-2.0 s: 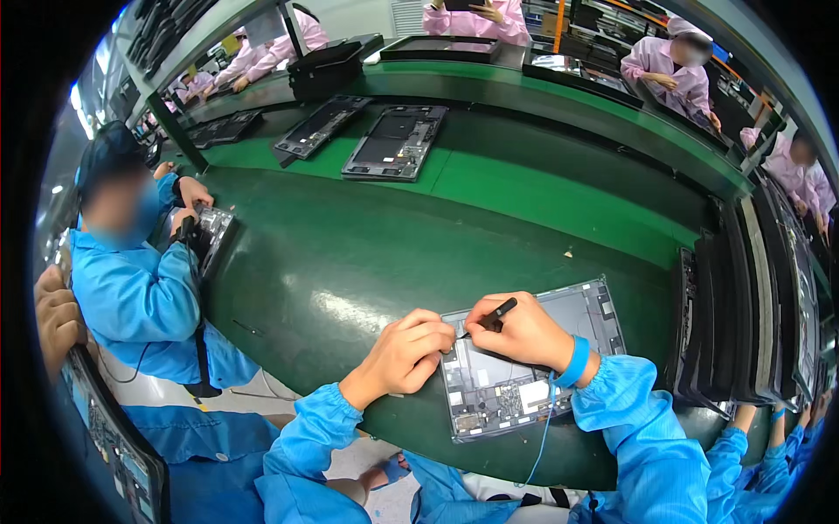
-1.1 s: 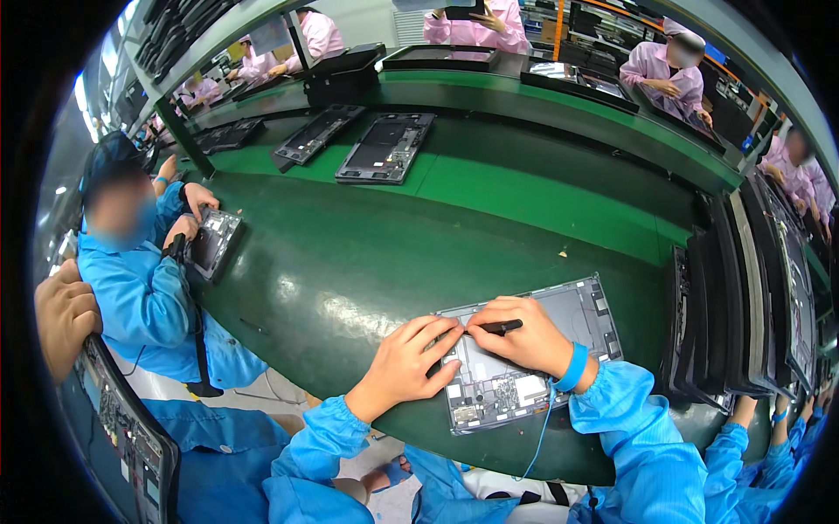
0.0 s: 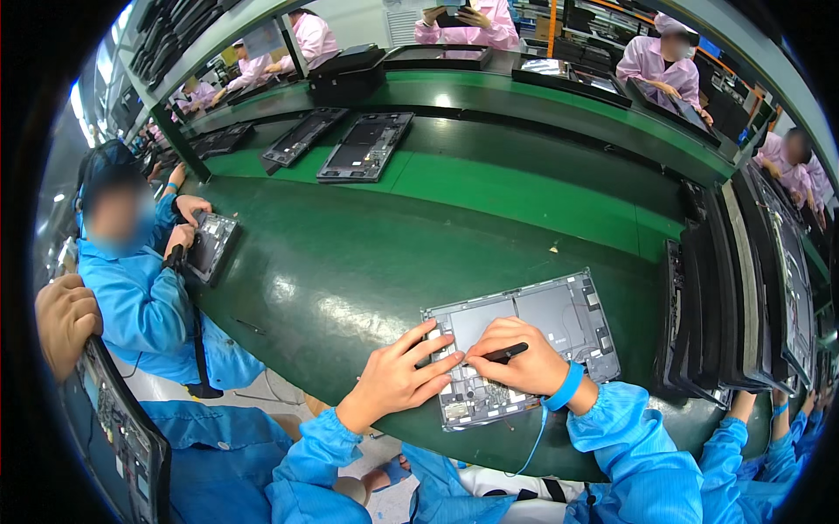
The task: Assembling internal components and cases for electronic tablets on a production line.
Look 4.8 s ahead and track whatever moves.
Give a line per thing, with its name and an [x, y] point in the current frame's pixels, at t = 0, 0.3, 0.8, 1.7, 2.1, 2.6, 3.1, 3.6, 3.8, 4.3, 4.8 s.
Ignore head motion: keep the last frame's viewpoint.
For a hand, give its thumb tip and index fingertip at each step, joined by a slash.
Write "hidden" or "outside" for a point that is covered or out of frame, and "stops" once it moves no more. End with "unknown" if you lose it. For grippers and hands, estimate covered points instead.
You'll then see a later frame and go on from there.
open gray tablet chassis: [519, 351] [520, 349] [518, 351] [517, 347] [523, 344] [533, 363] [501, 230] [479, 137] stops
black tweezers: [498, 355] [503, 361] [498, 375] [528, 391] [534, 388] [533, 404] [541, 394] [533, 395] [533, 405] [518, 416] [523, 414]
left hand: [446, 377]/[460, 359] [446, 384]/[460, 366] [446, 382]/[459, 365] [447, 395]/[466, 376] [446, 393]/[465, 375] [461, 308]/[460, 287] [425, 233]/[423, 241] [460, 194]/[441, 167] [459, 209]/[444, 194] [454, 213]/[448, 207] [456, 214]/[450, 209]
right hand: [474, 362]/[473, 356] [477, 370]/[476, 364] [471, 376]/[468, 368] [503, 384]/[501, 378] [511, 379]/[510, 374] [514, 385]/[514, 380] [523, 384]/[520, 371] [513, 388]/[509, 380] [513, 399]/[513, 392] [498, 405]/[501, 400] [503, 405]/[507, 400]

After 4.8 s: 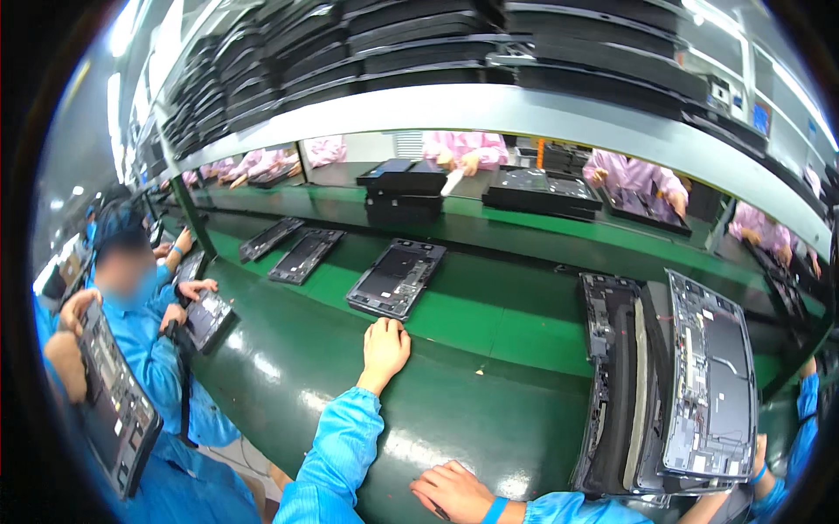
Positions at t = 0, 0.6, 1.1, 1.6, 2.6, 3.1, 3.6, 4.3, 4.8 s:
open gray tablet chassis: [606, 310] [606, 310] [606, 310] [605, 306] [551, 309] [420, 440] [408, 445] [447, 446] [443, 439]
black tweezers: [435, 507] [432, 504] hidden hidden hidden hidden hidden [475, 480] [471, 476]
left hand: [402, 332]/[398, 328] [530, 337]/[508, 327] [587, 329]/[561, 319] [601, 323]/[566, 314] [533, 310]/[501, 290] [463, 472]/[416, 436] [425, 481]/[383, 435] [435, 469]/[432, 462] [439, 467]/[431, 455]
right hand: [417, 497]/[421, 493] [425, 500]/[419, 489] [424, 498]/[417, 482] [427, 505]/[417, 485] [446, 493]/[433, 483] [498, 419]/[491, 419] [537, 388]/[527, 384] [452, 477]/[452, 469] [456, 468]/[461, 468]

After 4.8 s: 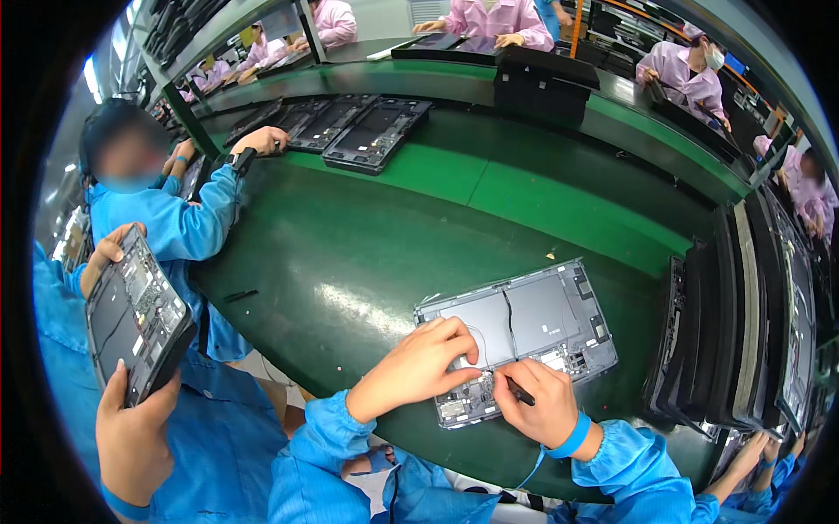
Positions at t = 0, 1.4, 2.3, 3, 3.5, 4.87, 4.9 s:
black tweezers: [516, 390] [517, 389] [482, 338] [484, 327] [474, 309] [501, 352] [505, 351]
left hand: [475, 377]/[467, 361] [422, 409]/[437, 400] [423, 369]/[424, 353] [415, 360]/[412, 351] [414, 360]/[410, 352] [441, 381]/[454, 350] [441, 380]/[455, 351]
right hand: [498, 379]/[505, 380] [497, 378]/[504, 379] [467, 326]/[460, 316] [461, 308]/[452, 290] [449, 323]/[445, 315] [471, 356]/[471, 352] [477, 352]/[477, 349]

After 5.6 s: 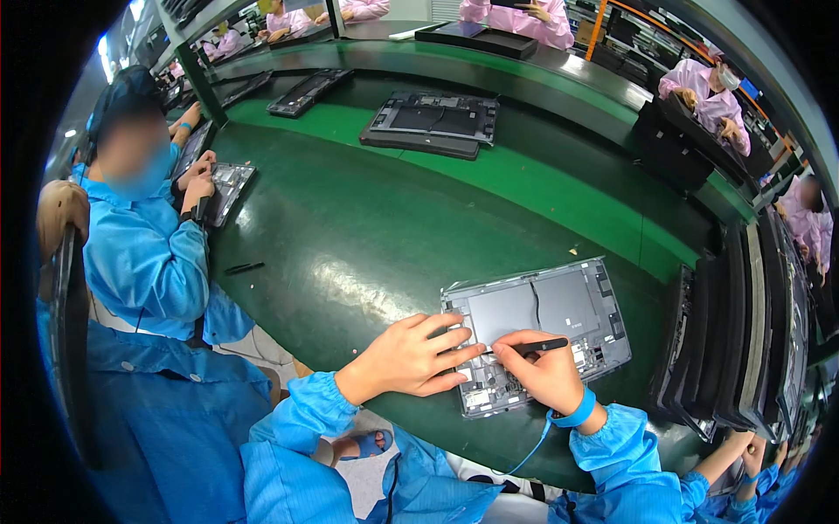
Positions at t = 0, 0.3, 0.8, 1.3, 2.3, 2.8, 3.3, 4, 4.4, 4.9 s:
open gray tablet chassis: [536, 337] [537, 337] [536, 337] [535, 335] [537, 345] [524, 162] [502, 146] stops
open gray tablet chassis: [792, 327] [792, 327] [792, 327] [792, 327] [792, 327] [792, 327] [780, 335] [783, 333] [764, 305] [736, 285]
black tweezers: [531, 347] [520, 362] [525, 370] [544, 363] [539, 384] [519, 365] hidden hidden [519, 370] [526, 363]
left hand: [462, 375]/[480, 350] [461, 376]/[479, 349] [464, 392]/[486, 365] [455, 390]/[482, 365] [486, 307]/[478, 296] [497, 155]/[484, 162] [783, 245]/[754, 216] [807, 246]/[799, 220] [765, 216]/[753, 183] [684, 165]/[671, 176]
right hand: [497, 352]/[497, 350] [492, 360]/[493, 355] [498, 367]/[500, 365] [517, 360]/[518, 358] [518, 375]/[519, 372] [506, 359]/[508, 356] [509, 365]/[511, 359] [507, 365]/[509, 354] [507, 361]/[505, 354] [511, 358]/[509, 354]

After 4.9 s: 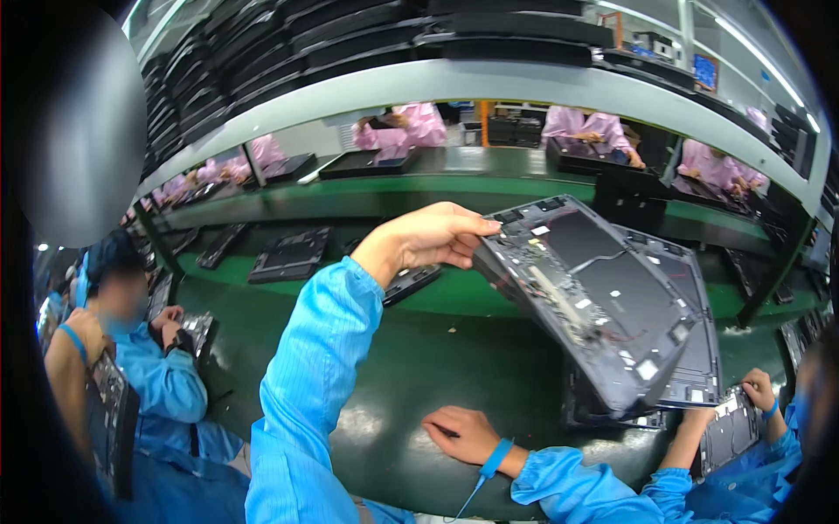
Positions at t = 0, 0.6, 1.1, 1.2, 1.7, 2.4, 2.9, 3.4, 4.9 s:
open gray tablet chassis: [590, 296] [387, 366] [409, 408] [415, 413] [438, 424] stops
black tweezers: [444, 430] [537, 429] [521, 386] [530, 386] [460, 462] [449, 490] [464, 477] [456, 482] [451, 474]
left hand: [498, 225]/[498, 238] [314, 400]/[324, 383] [401, 467]/[349, 424] [411, 475]/[361, 431] [416, 467]/[408, 455] [411, 463]/[405, 455] [413, 461]/[407, 452] [412, 465]/[407, 457] [384, 488]/[393, 478]
right hand: [429, 429]/[428, 426] [518, 403]/[509, 397] [503, 368]/[496, 369] [512, 367]/[504, 368] [436, 462]/[431, 448] [433, 474]/[427, 461] [437, 466]/[433, 455] stops

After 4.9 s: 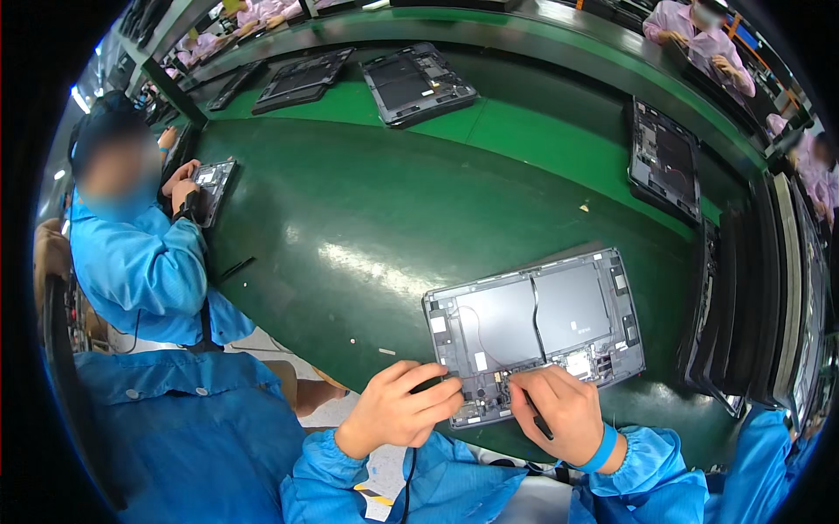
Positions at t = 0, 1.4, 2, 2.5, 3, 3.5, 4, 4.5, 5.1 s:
black tweezers: [536, 414] [518, 350] [528, 280] [497, 296] [493, 327] [507, 374] [517, 372] [516, 388] [524, 371]
left hand: [435, 411]/[451, 400] [427, 353]/[442, 342] [427, 352]/[443, 338] [424, 351]/[437, 338] [424, 348]/[439, 336] [438, 355]/[454, 332] [449, 384]/[469, 357] [447, 381]/[471, 358] [453, 385]/[472, 357]
right hand: [515, 393]/[518, 386] [506, 326]/[495, 317] [486, 285]/[476, 270] [467, 313]/[466, 306] [471, 329]/[472, 321] [481, 367]/[480, 358] [489, 368]/[488, 360] [485, 382]/[486, 375] [490, 376]/[491, 369]

